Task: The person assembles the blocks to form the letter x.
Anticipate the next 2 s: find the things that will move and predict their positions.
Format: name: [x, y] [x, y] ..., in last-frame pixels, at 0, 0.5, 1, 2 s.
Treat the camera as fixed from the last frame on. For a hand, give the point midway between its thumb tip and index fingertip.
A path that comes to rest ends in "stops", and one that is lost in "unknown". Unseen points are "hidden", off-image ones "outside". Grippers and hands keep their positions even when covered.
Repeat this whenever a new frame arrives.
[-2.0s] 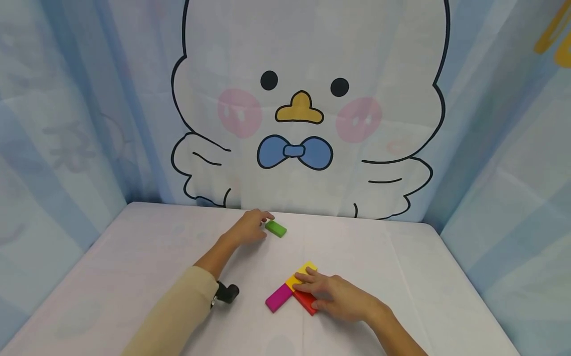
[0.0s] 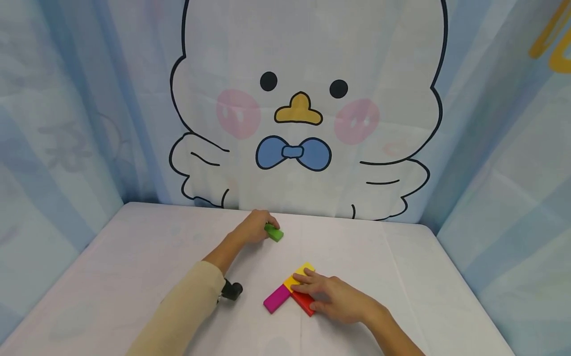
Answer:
green rectangular block: [274, 232] [274, 241] [275, 252] [279, 270]
left hand: [275, 231] [275, 240] [277, 251] [282, 270]

